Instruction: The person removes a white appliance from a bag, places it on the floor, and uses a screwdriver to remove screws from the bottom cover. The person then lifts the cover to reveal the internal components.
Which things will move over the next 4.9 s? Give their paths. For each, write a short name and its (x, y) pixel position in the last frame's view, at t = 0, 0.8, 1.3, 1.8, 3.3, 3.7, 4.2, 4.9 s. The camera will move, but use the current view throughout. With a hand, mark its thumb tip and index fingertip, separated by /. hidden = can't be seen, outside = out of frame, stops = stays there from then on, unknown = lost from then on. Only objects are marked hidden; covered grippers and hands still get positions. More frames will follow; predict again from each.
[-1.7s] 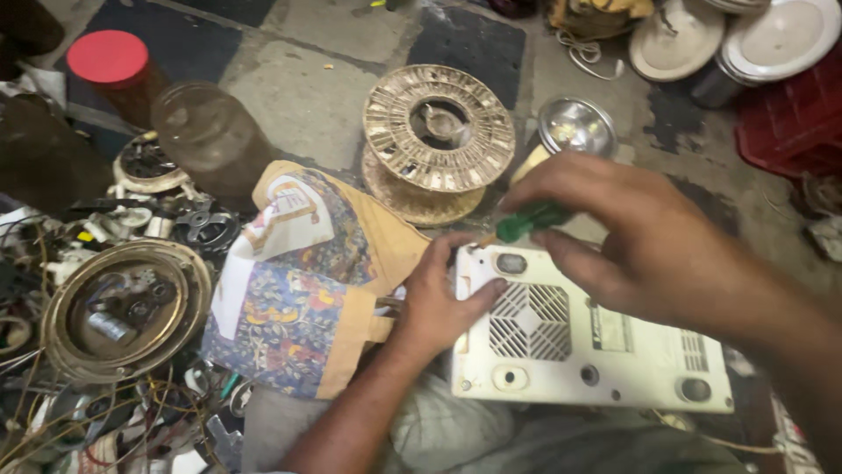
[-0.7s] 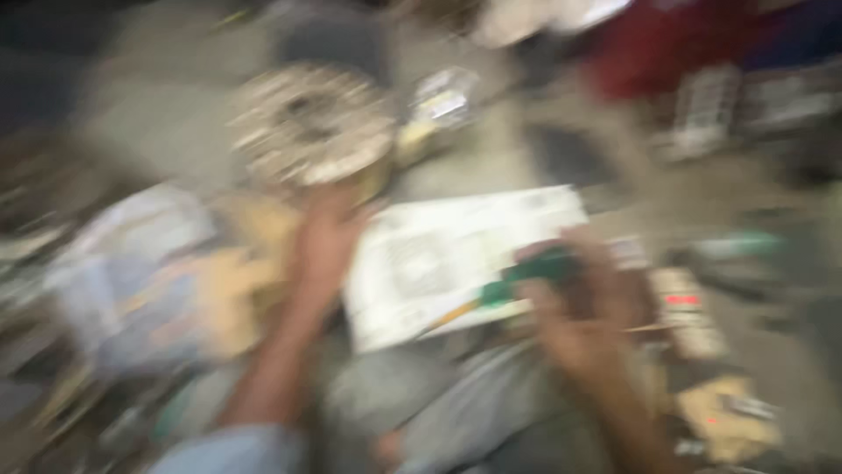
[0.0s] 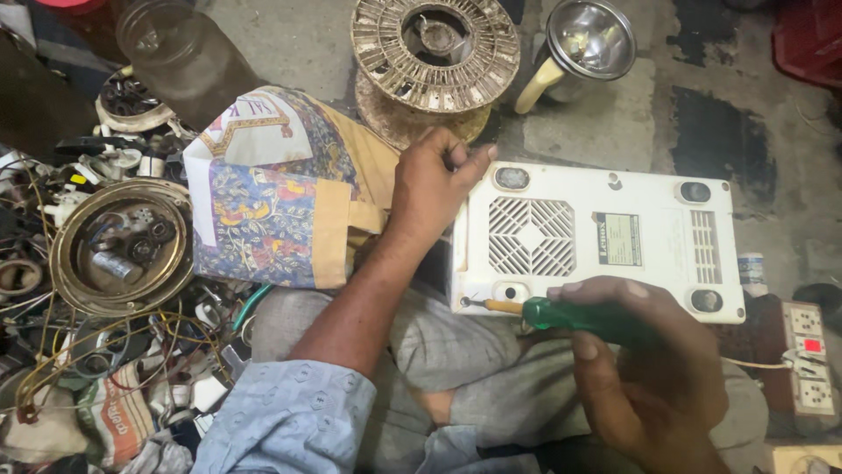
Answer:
green-handled screwdriver: (559, 315) (531, 336) (508, 352) hidden (477, 440) (485, 414) (436, 465) (486, 445)
left hand: (489, 155)/(453, 168) (460, 131)/(440, 129) (463, 134)/(447, 127) (463, 135)/(446, 128) (457, 140)/(442, 128) (433, 301)/(440, 274) (464, 344)/(442, 298) (465, 338)/(444, 309)
right hand: (584, 334)/(629, 284) (546, 334)/(507, 365) (522, 282)/(479, 330) (528, 312)/(468, 341) (466, 411)/(453, 345) (503, 371)/(517, 330) (491, 402)/(461, 351) (483, 409)/(506, 369)

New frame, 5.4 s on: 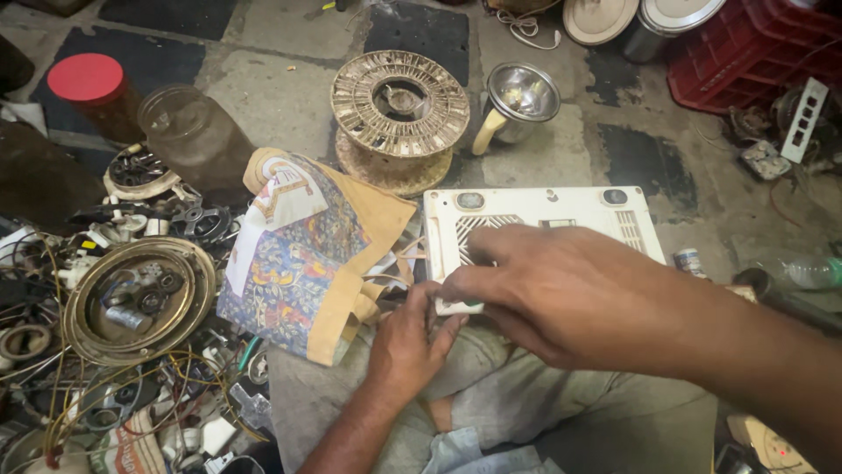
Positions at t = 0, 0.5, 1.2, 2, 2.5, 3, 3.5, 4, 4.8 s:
green-handled screwdriver: (466, 302) (462, 298) (554, 273) (519, 424) stops
white vented appliance cover: (542, 226) (542, 226) (542, 226) (558, 247) (556, 243) (561, 255) (568, 246) (565, 254) (534, 252)
left hand: (462, 318)/(439, 289) (462, 317)/(442, 292) (453, 309)/(446, 297) (466, 319)/(437, 283) (470, 309)/(437, 257) (472, 315)/(422, 261) (449, 302)/(425, 253) (424, 249)/(427, 253) (423, 242)/(428, 232)
right hand: (481, 322)/(471, 289) (496, 322)/(482, 289) (574, 304)/(553, 273) (631, 272)/(675, 241) (626, 276)/(665, 258) (640, 301)/(677, 276) (699, 324)/(714, 291) (701, 337)/(720, 295) (532, 442)/(530, 417)

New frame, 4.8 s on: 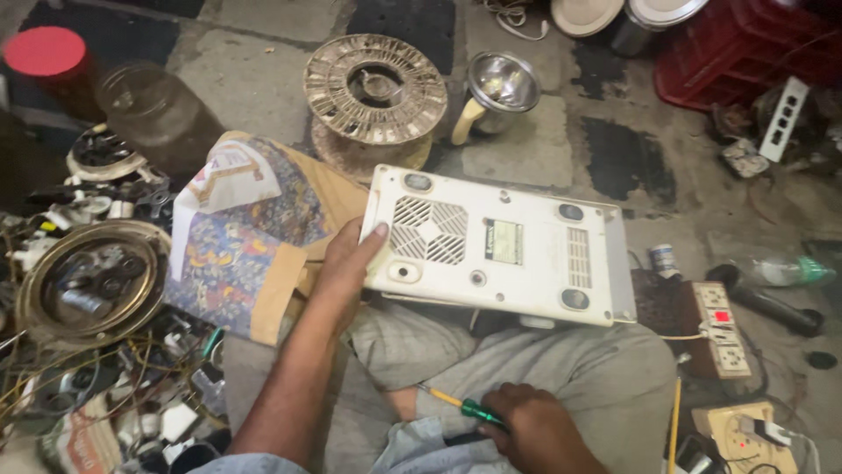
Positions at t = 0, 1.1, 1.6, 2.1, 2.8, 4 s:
white vented appliance cover: (489, 244) (347, 85) (370, 89) (369, 91) (349, 76) outside
left hand: (380, 231)/(388, 221) (258, 107)/(273, 94) (281, 99)/(295, 99) (292, 105)/(323, 110) (306, 117)/(323, 117) (359, 108)/(347, 85)

